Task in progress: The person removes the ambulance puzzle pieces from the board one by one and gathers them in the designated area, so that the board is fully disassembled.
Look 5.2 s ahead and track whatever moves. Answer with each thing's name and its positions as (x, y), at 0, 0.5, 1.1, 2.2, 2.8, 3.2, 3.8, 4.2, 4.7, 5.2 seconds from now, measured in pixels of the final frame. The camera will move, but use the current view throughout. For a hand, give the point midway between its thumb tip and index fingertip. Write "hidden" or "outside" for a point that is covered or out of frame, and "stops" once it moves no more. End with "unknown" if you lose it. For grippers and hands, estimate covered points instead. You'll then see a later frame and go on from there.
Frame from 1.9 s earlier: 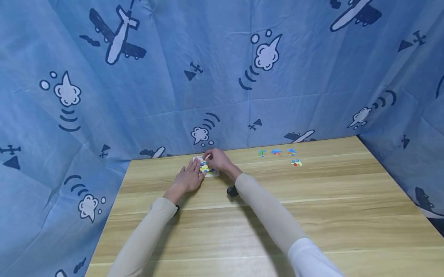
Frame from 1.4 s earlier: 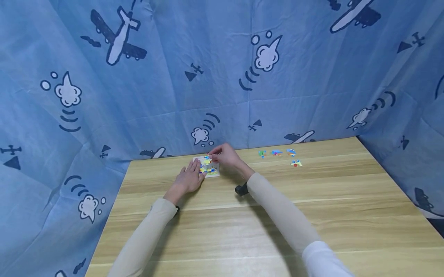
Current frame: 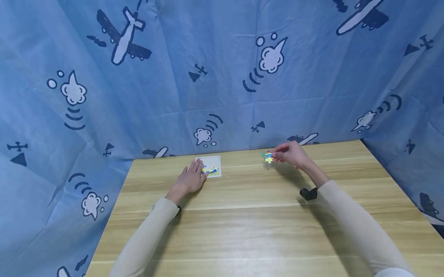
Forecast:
yellow and blue puzzle piece with red tab: (268, 158) (279, 164) (282, 165) stops
right hand: (279, 154) (289, 160) (292, 163) (292, 158) (260, 148) (236, 155) (214, 162) stops

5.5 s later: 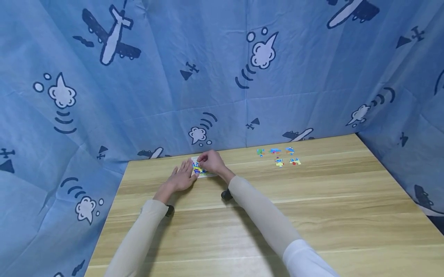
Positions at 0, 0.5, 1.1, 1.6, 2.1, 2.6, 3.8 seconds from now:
blue and white puzzle piece: (197, 165) (196, 165) (196, 165) (196, 164) (195, 163) (192, 158) (242, 153)
right hand: (207, 164) (207, 164) (207, 164) (206, 164) (206, 162) (202, 155) (251, 150)

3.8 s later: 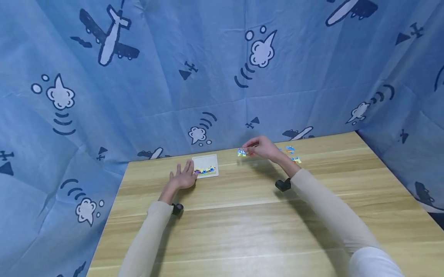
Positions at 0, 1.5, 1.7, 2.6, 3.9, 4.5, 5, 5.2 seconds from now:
blue and white puzzle piece: (242, 152) (264, 163) stops
yellow corner puzzle piece with blue wheel: (212, 169) (212, 169) (212, 169) (212, 169) (218, 168) (262, 159) (288, 162) (295, 166)
left hand: (202, 166) (202, 166) (202, 166) (216, 176) unknown
right hand: (251, 149) (273, 161) (272, 160) (222, 168) (227, 166) (272, 158) (298, 161) (306, 164)

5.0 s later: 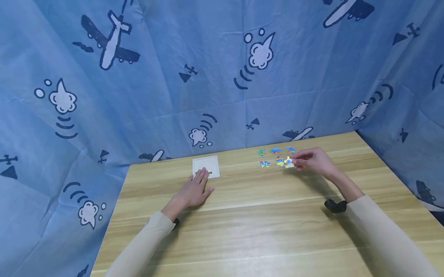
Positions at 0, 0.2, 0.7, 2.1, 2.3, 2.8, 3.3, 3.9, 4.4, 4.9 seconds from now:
yellow corner puzzle piece with blue wheel: (289, 162) (296, 166) (303, 169) (303, 173) stops
right hand: (299, 161) (306, 165) (314, 167) (313, 171) (310, 162) (265, 148) (223, 163) (217, 172) stops

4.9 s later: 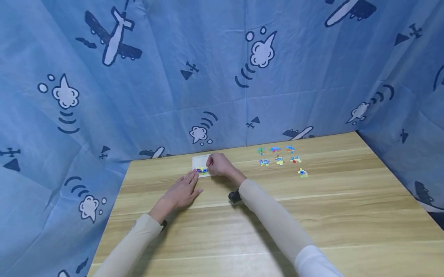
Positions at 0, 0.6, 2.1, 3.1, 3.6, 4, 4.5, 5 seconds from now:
yellow and dark blue edge puzzle piece: (205, 170) (211, 161) (287, 174) stops
right hand: (217, 168) (223, 158) (299, 170) (293, 172) (289, 161) (258, 155) (216, 165) (207, 171)

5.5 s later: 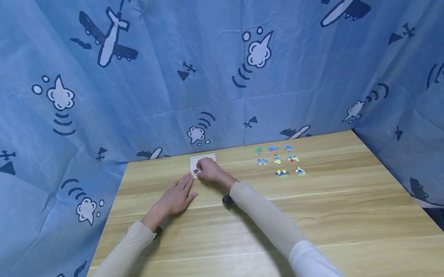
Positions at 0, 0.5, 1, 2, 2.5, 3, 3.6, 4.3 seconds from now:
yellow and purple corner puzzle piece: (196, 172) (196, 171) (194, 170) (222, 158) (242, 162) (257, 165) (266, 170) (267, 173)
right hand: (205, 172) (206, 171) (205, 169) (232, 156) (251, 159) (267, 164) (275, 168) (277, 172)

